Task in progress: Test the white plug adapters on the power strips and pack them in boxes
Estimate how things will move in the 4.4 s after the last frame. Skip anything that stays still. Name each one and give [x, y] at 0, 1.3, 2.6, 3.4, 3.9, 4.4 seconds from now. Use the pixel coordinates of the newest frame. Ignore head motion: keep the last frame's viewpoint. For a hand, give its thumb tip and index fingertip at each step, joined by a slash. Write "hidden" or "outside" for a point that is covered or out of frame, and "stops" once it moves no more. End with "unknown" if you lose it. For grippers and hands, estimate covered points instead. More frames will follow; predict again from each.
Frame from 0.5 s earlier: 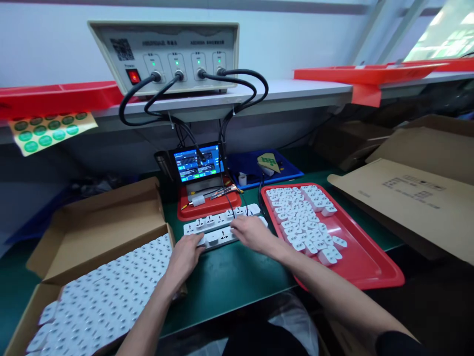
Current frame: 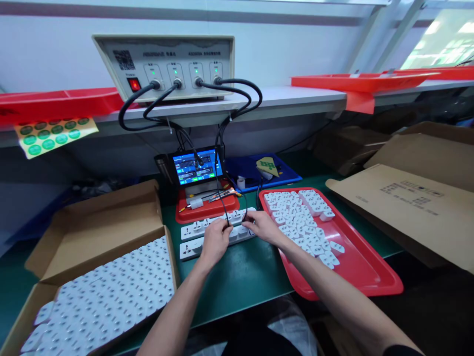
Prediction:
white plug adapter: [232, 233] hidden [231, 233] [143, 241] hidden hidden
white plug adapter: [244, 229] hidden [242, 229] [161, 241] hidden hidden
black test cable: [223, 204] [197, 214] stops
black test cable: [245, 203] [215, 210] stops
left hand: [232, 227]/[233, 230] [195, 242]/[196, 245] [229, 241]/[234, 235] [143, 241]/[138, 236] [137, 247]/[146, 239] [211, 256]/[215, 243]
right hand: [244, 224]/[244, 225] [210, 237]/[211, 238] [245, 232]/[241, 229] [157, 245]/[155, 240] [148, 240]/[148, 241] [329, 234]/[321, 228]

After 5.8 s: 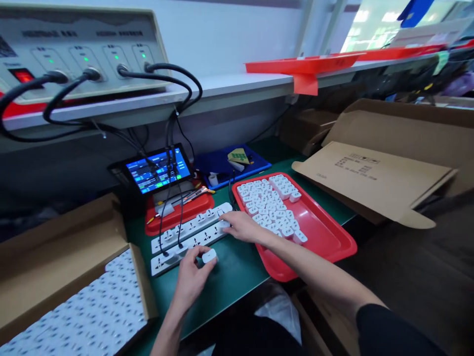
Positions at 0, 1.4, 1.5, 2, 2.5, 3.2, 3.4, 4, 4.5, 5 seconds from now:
white plug adapter: [181, 250] [181, 250] [181, 250] [181, 250] [181, 250] [181, 250] [180, 255] [163, 264] [84, 286] hidden
white plug adapter: [210, 256] hidden hidden [206, 238] stops
black test cable: [161, 225] [163, 222] [164, 221] [188, 211] [196, 209] [196, 211] stops
black test cable: [181, 220] [180, 216] [181, 215] [215, 205] [214, 205] [213, 212] stops
left hand: [215, 258]/[211, 253] [164, 258]/[166, 258] [165, 258]/[167, 260] [200, 234]/[202, 239] [204, 233]/[206, 237] [171, 264]/[174, 255] [161, 261]/[162, 249] outside outside [66, 342]/[71, 326]
right hand: [224, 230]/[218, 221] [178, 253]/[180, 250] [179, 246]/[181, 245] [218, 226]/[220, 227] [217, 225]/[218, 227] [201, 239]/[204, 239] [187, 257]/[180, 252] [157, 269]/[156, 258] [89, 282]/[80, 283] [102, 276]/[95, 277]

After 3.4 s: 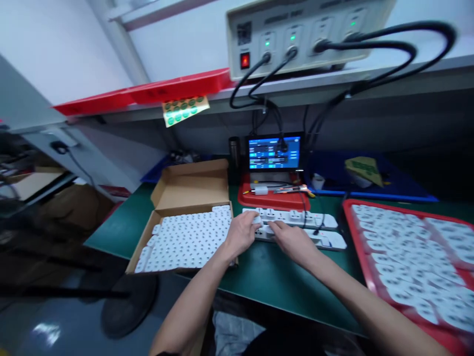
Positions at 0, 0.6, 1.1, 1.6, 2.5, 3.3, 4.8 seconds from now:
white plug adapter: [269, 229] [264, 228] [207, 208] hidden hidden hidden hidden
white plug adapter: hidden hidden hidden hidden outside [315, 238] hidden
black test cable: [323, 218] [323, 218] [323, 218] [323, 218] [323, 218] [323, 218] [320, 204]
left hand: [259, 224]/[262, 216] [158, 216]/[158, 215] [163, 214]/[164, 213] [204, 234]/[205, 226] [443, 313]/[450, 316] [297, 259]/[289, 237] [301, 228]/[301, 227]
right hand: [277, 235]/[270, 226] [263, 229]/[259, 220] [211, 207]/[206, 205] [220, 208]/[215, 206] outside [321, 244]/[312, 228] [320, 228]/[320, 230]

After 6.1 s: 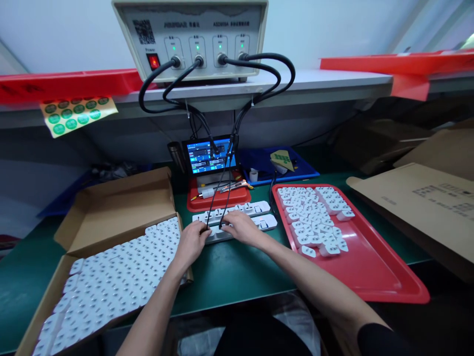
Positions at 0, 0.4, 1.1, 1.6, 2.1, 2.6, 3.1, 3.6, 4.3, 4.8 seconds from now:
white plug adapter: hidden [245, 228] [142, 239] hidden hidden hidden hidden hidden hidden hidden
white plug adapter: hidden [255, 224] [173, 238] hidden hidden hidden hidden hidden hidden hidden
white plug adapter: hidden hidden hidden hidden hidden hidden [298, 234] [237, 225] [243, 222] hidden
white plug adapter: hidden hidden hidden hidden hidden [320, 249] [330, 231] [259, 219] [253, 221] hidden
left hand: [209, 230]/[208, 232] [243, 234]/[247, 228] [145, 235]/[143, 228] [111, 248]/[125, 238] [222, 254]/[226, 242] [307, 238]/[304, 235] [295, 230]/[290, 228] [243, 229]/[240, 221] [242, 227]/[246, 225] [208, 230]/[206, 227]
right hand: [224, 227]/[225, 224] [257, 226]/[253, 222] [169, 245]/[166, 233] [133, 237]/[129, 238] [272, 238]/[270, 237] [323, 253]/[325, 250] [335, 228]/[325, 214] [263, 222]/[257, 214] [259, 225]/[255, 222] [227, 231]/[226, 225]

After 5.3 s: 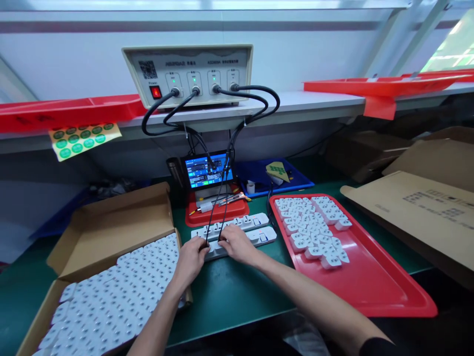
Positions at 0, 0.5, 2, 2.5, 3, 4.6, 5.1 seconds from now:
white plug adapter: [207, 248] [207, 248] [208, 247] [176, 245] [99, 268] hidden hidden
black test cable: [210, 218] [205, 216] [219, 217] stops
black test cable: [224, 216] [225, 214] [255, 212] stops
left hand: [207, 246]/[209, 249] [211, 240]/[210, 244] [210, 252]/[212, 245] [178, 239]/[179, 232] [99, 267]/[97, 260] [128, 258]/[127, 256] [222, 243]/[221, 237]
right hand: [220, 243]/[222, 243] [220, 242]/[222, 241] [255, 232]/[258, 235] [255, 232]/[258, 236] [254, 236]/[257, 238] [256, 231]/[257, 234] [256, 232]/[258, 234]

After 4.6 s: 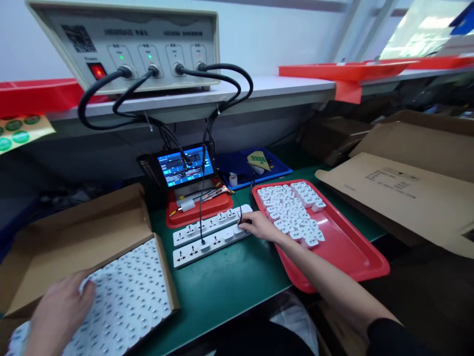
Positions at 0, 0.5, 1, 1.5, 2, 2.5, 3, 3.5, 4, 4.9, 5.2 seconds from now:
white plug adapter: [204, 247] [204, 247] [204, 247] [204, 247] [204, 247] [204, 247] [205, 247] [205, 243] [205, 240] [326, 207] [346, 227]
black test cable: [201, 216] [201, 214] [201, 211] [201, 214] [201, 215] [201, 215] [201, 214] [197, 215] [195, 206] [194, 204] [199, 207]
left hand: [96, 279]/[96, 275] [205, 244]/[205, 237] [206, 241]/[205, 245] [205, 242]/[205, 246] [204, 243]/[205, 247] [204, 242]/[204, 247] [202, 243]/[204, 247] [205, 241]/[203, 245] [205, 235]/[205, 235] [206, 236]/[202, 234] [214, 237]/[209, 238]
right hand: [240, 226]/[241, 228] [240, 226]/[242, 228] [240, 228]/[242, 230] [240, 226]/[242, 230] [240, 227]/[241, 230] [228, 242]/[228, 239] [208, 253]/[200, 238] [208, 249]/[203, 243] [210, 247]/[204, 240] [326, 210]/[319, 202] [353, 234]/[351, 230]

